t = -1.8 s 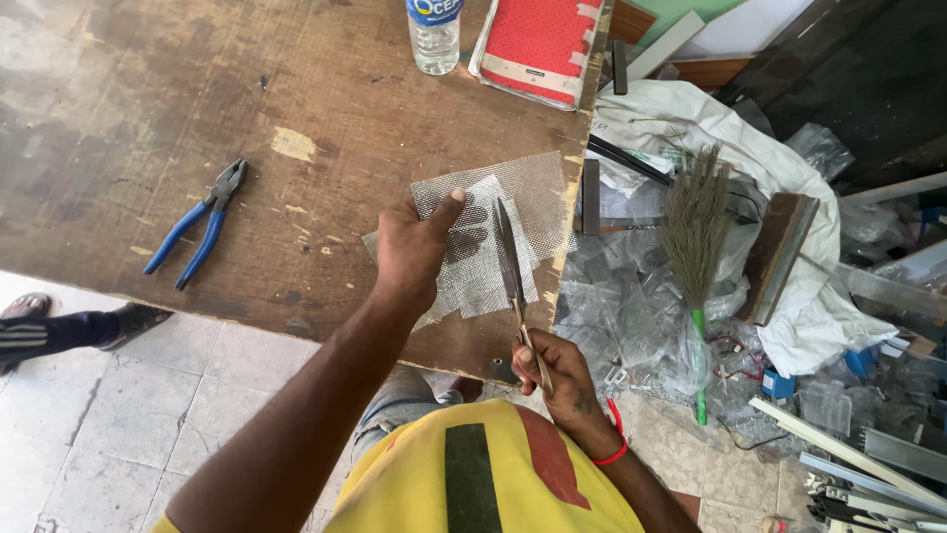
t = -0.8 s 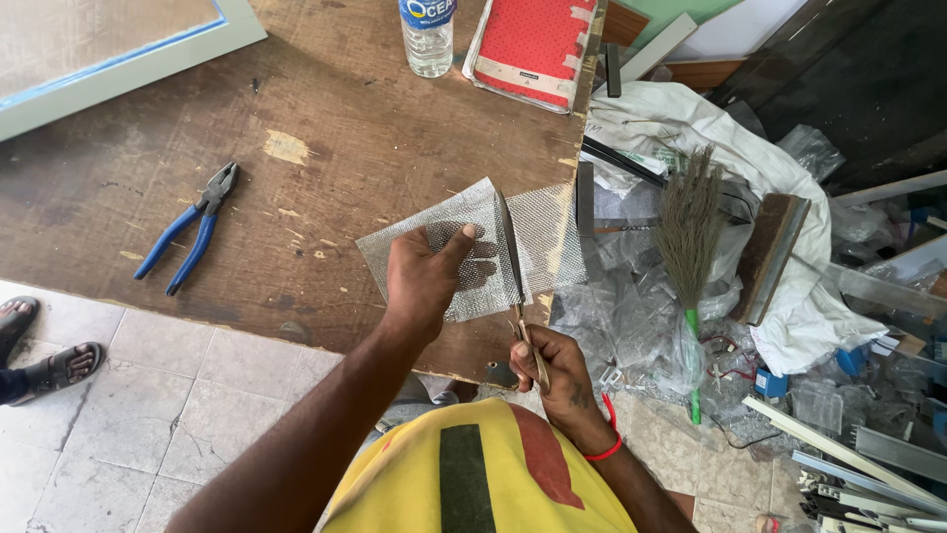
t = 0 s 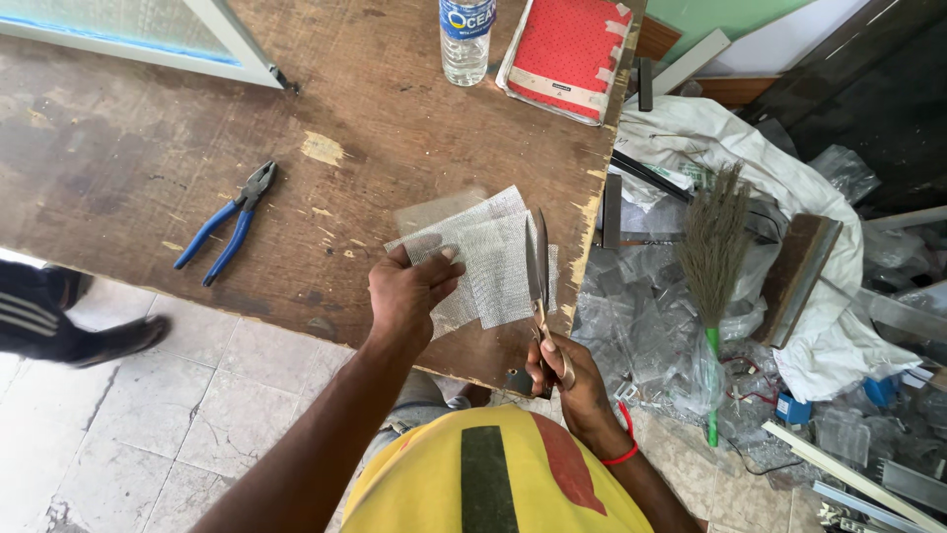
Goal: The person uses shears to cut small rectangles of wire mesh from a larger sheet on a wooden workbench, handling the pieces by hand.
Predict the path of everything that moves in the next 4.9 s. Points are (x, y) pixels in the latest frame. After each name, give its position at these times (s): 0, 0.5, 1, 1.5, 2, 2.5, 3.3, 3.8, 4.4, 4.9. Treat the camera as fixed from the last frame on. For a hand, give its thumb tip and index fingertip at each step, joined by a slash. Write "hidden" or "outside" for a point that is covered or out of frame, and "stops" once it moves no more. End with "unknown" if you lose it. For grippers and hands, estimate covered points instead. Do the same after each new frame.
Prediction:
large metal shears: (540, 311) (520, 319) (531, 306) (531, 307) (530, 300) (522, 299) (528, 301) (528, 300) (529, 298) (586, 301)
wire mesh piece: (444, 230) (497, 216) (511, 224) (513, 228) (512, 224) (495, 229) (488, 231) (487, 233) (484, 242) hidden
left hand: (444, 252)/(439, 248) (490, 242)/(486, 251) (511, 248)/(507, 254) (516, 251)/(508, 259) (514, 250)/(506, 260) (492, 214)/(493, 224) (499, 219)/(497, 232) (498, 222)/(497, 237) (480, 227)/(485, 238) (516, 262)/(501, 228)
right hand: (547, 340)/(531, 360) (534, 356)/(508, 366) (538, 342)/(515, 349) (537, 340)/(514, 348) (533, 336)/(522, 356) (527, 341)/(522, 364) (533, 343)/(530, 369) (530, 346)/(529, 370) (530, 338)/(527, 363) (582, 334)/(571, 359)

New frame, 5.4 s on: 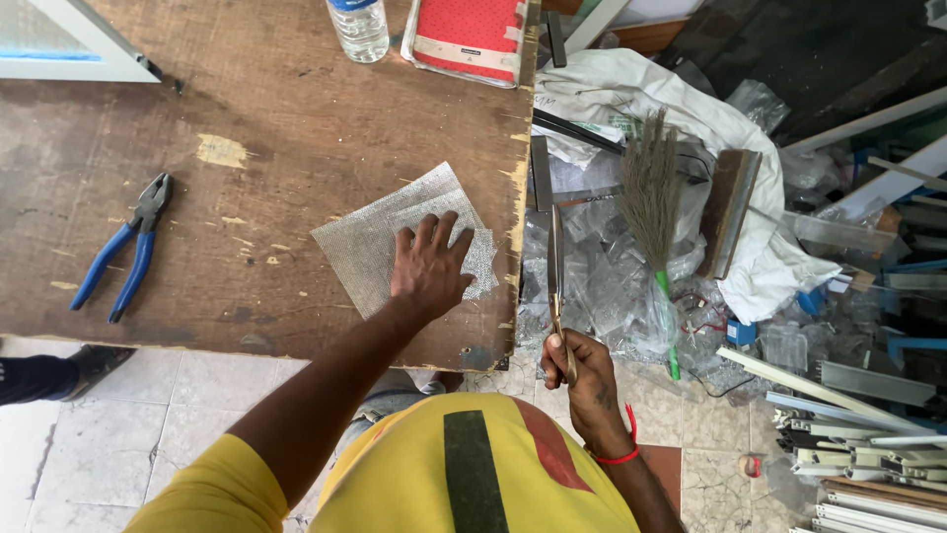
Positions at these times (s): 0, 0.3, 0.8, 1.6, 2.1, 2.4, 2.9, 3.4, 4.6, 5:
large metal shears: (556, 301) (550, 298) (548, 312) (548, 292) (507, 320) (495, 292) (502, 289) (501, 284) (494, 279) (484, 279)
wire mesh piece: hidden hidden (472, 236) (459, 113) stops
small wire mesh rectangle: hidden hidden (482, 249) (482, 144) stops
wire mesh strip: (466, 271) (466, 271) (466, 271) (466, 271) (444, 187) (463, 197) (478, 199) (478, 205) (457, 209) (444, 223)
left hand: (470, 281)/(465, 231) (471, 278)/(464, 235) (475, 235)/(467, 204) (464, 269)/(453, 234) (436, 206)/(419, 200) (458, 217)/(440, 214) (472, 224)/(447, 226) (477, 229)/(453, 229) (448, 185)/(451, 191) (443, 199)/(443, 202)
right hand: (551, 333)/(544, 360) (547, 331)/(539, 357) (545, 342)/(539, 369) (549, 332)/(537, 357) (522, 365)/(501, 374) (509, 340)/(487, 349) (511, 333)/(488, 342) (508, 328)/(490, 340) (495, 327)/(497, 347) (487, 326)/(491, 348)

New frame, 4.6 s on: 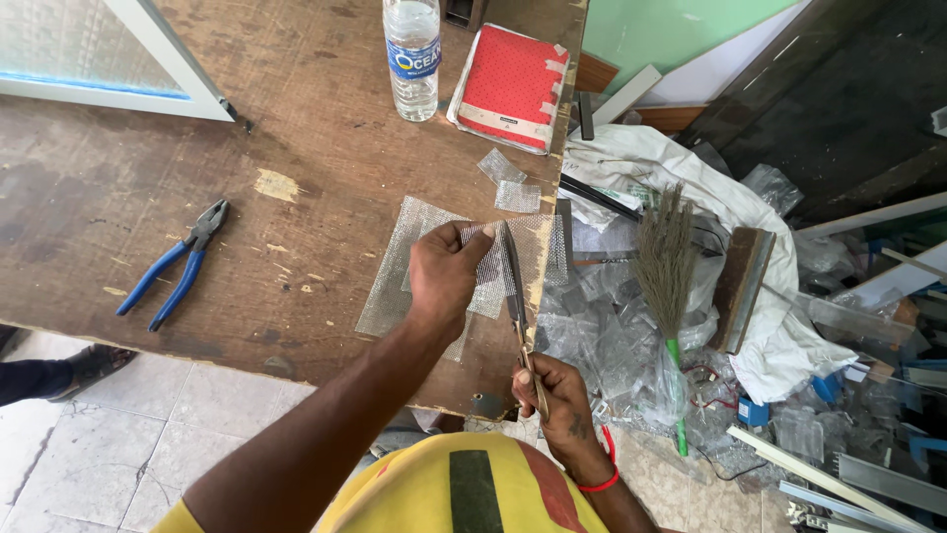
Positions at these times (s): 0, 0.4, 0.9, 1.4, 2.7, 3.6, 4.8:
large metal shears: (521, 323) (512, 322) (478, 333) (559, 333) (577, 357) (568, 354) (542, 348)
wire mesh strip: (496, 255) (482, 266) (441, 280) (474, 264) hidden (451, 187) (451, 187)
medium wire mesh sheet: (468, 272) (468, 272) (468, 272) (468, 272) (468, 272) (480, 269) (567, 256)
left hand: (490, 233)/(491, 238) (483, 245)/(482, 247) (439, 266)/(438, 266) (480, 271)/(469, 261) (478, 310)/(477, 277) (449, 292)/(435, 225) (494, 254)/(488, 233)
right hand: (519, 369)/(518, 390) (511, 367)/(512, 390) (482, 370)/(490, 392) (559, 365)/(549, 387) (569, 392)/(558, 412) (566, 389)/(555, 411) (554, 391)/(521, 394)

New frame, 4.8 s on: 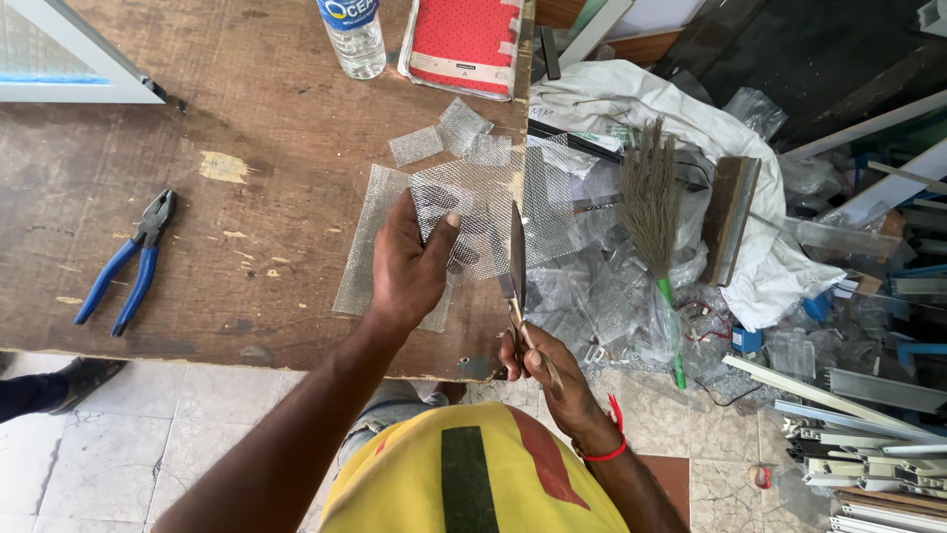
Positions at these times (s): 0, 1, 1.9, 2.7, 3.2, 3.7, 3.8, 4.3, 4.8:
large metal shears: (518, 308) (513, 297) (504, 296) (502, 295) (483, 291) (471, 291) (470, 292) (460, 293) (495, 293)
medium wire mesh sheet: (496, 215) (487, 206) (481, 214) (474, 237) (449, 243) (418, 262) (415, 263) (400, 265) (385, 217)
left hand: (455, 215)/(448, 193) (448, 214)/(441, 190) (451, 211)/(450, 218) (450, 221)/(445, 232) (433, 228)/(426, 243) (422, 232)/(411, 247) (419, 233)/(410, 246) (402, 238)/(399, 247) (375, 236)/(374, 234)
right hand: (533, 352)/(503, 357) (519, 348)/(510, 364) (507, 348)/(504, 366) (503, 342)/(501, 359) (486, 337)/(484, 357) (474, 335)/(476, 357) (474, 335)/(477, 357) (466, 335)/(475, 358) (505, 334)/(498, 358)

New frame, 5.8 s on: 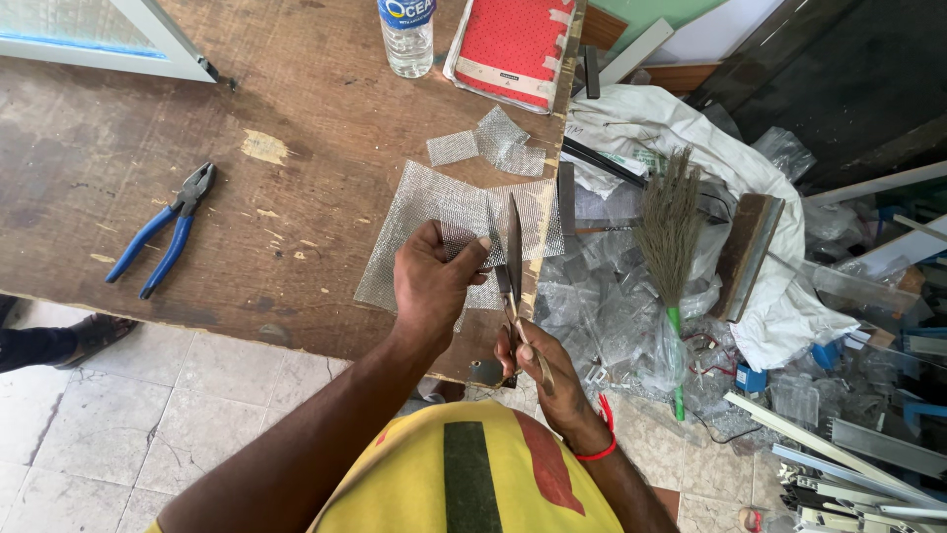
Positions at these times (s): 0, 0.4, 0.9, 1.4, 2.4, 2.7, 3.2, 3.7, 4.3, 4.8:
large metal shears: (513, 301) (514, 299) (512, 292) (509, 294) (503, 292) (506, 297) (557, 315) (562, 316) (535, 319) (533, 323)
large wire mesh sheet: (426, 243) (426, 243) (426, 243) (426, 243) (426, 243) (426, 243) (426, 243) (426, 243) (405, 250) (392, 240)
medium wire mesh sheet: (496, 225) (497, 225) (492, 226) (474, 231) (466, 246) (452, 257) (476, 196) (494, 184) (494, 184) hidden
wire mesh strip: (488, 284) (488, 284) (488, 284) (488, 284) (488, 284) (488, 284) (488, 284) (488, 284) (463, 219) (473, 192)
left hand: (487, 242)/(467, 254) (487, 242)/(468, 253) (485, 243)/(465, 254) (478, 224)/(473, 234) (478, 230)/(475, 239) (451, 251)/(454, 256) (478, 202)/(458, 170) (473, 278)/(483, 219) (434, 218)/(417, 204) (451, 214)/(446, 213)
right hand: (524, 348)/(500, 355) (524, 345)/(503, 357) (518, 342)/(510, 365) (512, 347)/(509, 369) (504, 342)/(502, 364) (507, 345)/(508, 368) (550, 354)/(544, 376) (554, 355)/(545, 378) (545, 358)/(524, 376) (543, 357)/(513, 372)

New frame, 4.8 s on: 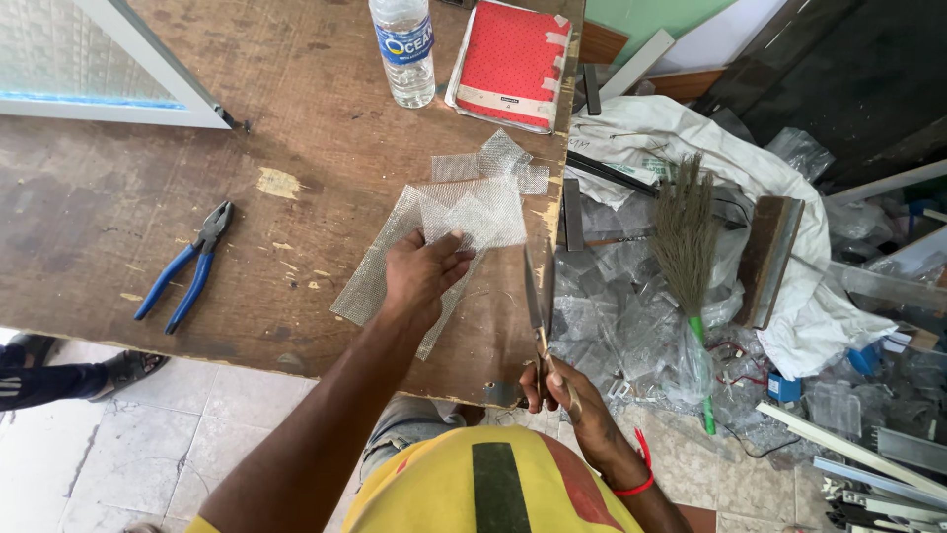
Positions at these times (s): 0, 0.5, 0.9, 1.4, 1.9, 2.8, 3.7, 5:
large metal shears: (543, 338) (527, 314) (529, 303) (532, 305) (523, 304) (509, 289) (532, 320) (524, 311)
wire mesh strip: (473, 212) (507, 222) (510, 228) (509, 233) (488, 242) (470, 231) (485, 236) (508, 242)
left hand: (458, 233)/(454, 232) (498, 243)/(493, 246) (502, 247)/(495, 251) (505, 254)/(496, 260) (490, 235)/(489, 239) (480, 215)/(475, 223) (472, 230)/(457, 229) (505, 248)/(479, 244)
right hand: (554, 372)/(526, 388) (537, 349)/(514, 364) (537, 342)/(516, 357) (534, 346)/(527, 368) (525, 352)/(525, 374) (511, 326)/(516, 352) (544, 360)/(525, 377) (534, 355)/(509, 364)

